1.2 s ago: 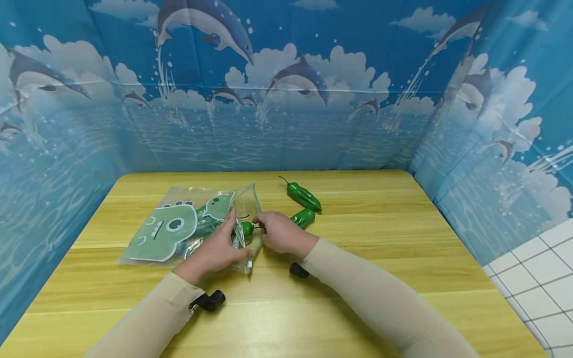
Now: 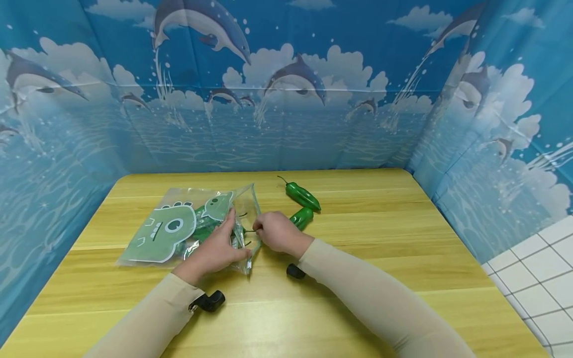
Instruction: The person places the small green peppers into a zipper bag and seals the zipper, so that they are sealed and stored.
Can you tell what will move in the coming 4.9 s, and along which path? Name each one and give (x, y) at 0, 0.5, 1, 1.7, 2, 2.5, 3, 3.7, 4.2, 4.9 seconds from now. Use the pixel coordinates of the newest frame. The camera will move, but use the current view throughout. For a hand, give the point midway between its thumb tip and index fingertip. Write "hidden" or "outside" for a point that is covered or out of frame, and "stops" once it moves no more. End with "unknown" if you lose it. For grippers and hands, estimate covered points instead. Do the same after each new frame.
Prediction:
small green pepper: (301, 218) (301, 218) (301, 218) (301, 218) (301, 218) (301, 218) (301, 218) (299, 232) stops
right hand: (263, 231) (261, 231) (258, 231) (260, 229) (260, 229) (273, 211) (294, 211) (300, 221) (302, 224) (303, 226)

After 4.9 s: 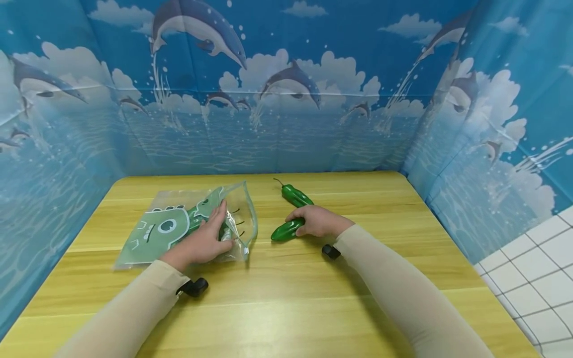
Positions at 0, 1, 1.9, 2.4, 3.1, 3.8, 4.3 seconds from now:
small green pepper: (289, 229) (288, 227) (289, 226) (289, 228) (289, 228) (265, 217) (247, 226)
right hand: (298, 228) (299, 228) (299, 227) (299, 228) (299, 227) (281, 219) (267, 226)

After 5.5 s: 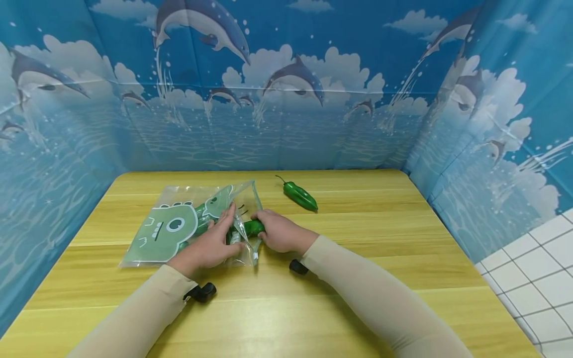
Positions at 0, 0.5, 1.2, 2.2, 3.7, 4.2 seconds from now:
small green pepper: (250, 229) (247, 231) (248, 230) (244, 231) (236, 234) (233, 235)

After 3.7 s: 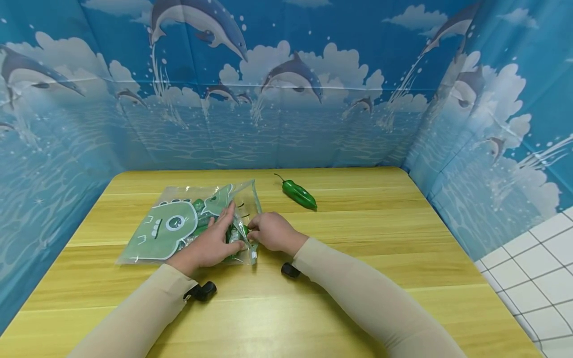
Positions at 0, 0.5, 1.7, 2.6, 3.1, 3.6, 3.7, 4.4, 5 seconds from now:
right hand: (255, 233) (254, 233) (270, 206) (301, 182) (305, 184) (306, 187) (305, 187) (307, 193) (307, 194)

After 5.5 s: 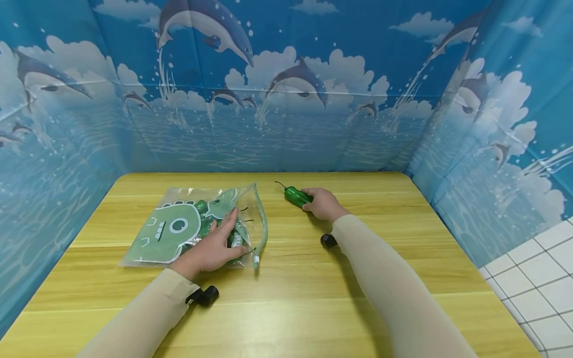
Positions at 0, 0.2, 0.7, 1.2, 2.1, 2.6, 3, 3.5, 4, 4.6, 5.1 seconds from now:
small green pepper: (300, 198) (300, 198) (300, 198) (300, 198) (300, 198) (299, 198) (296, 193) (281, 208) (276, 222) (266, 234) (258, 232)

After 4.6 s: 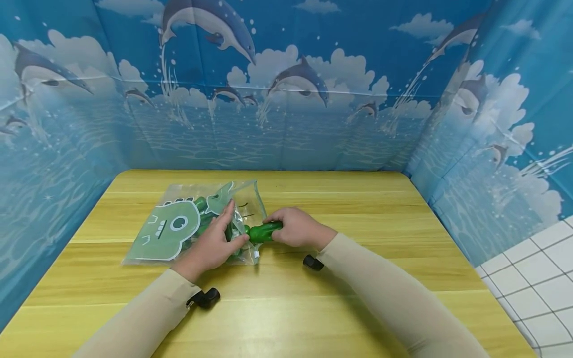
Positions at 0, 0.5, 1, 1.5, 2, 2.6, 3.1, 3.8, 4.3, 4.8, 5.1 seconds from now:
small green pepper: (266, 232) (259, 229) (257, 229) (255, 234) (255, 234) (251, 235) (250, 235) (248, 235) stops
right hand: (277, 228) (267, 226) (266, 228) (269, 228) (269, 233) (267, 235) (270, 234) (269, 236) (268, 237) stops

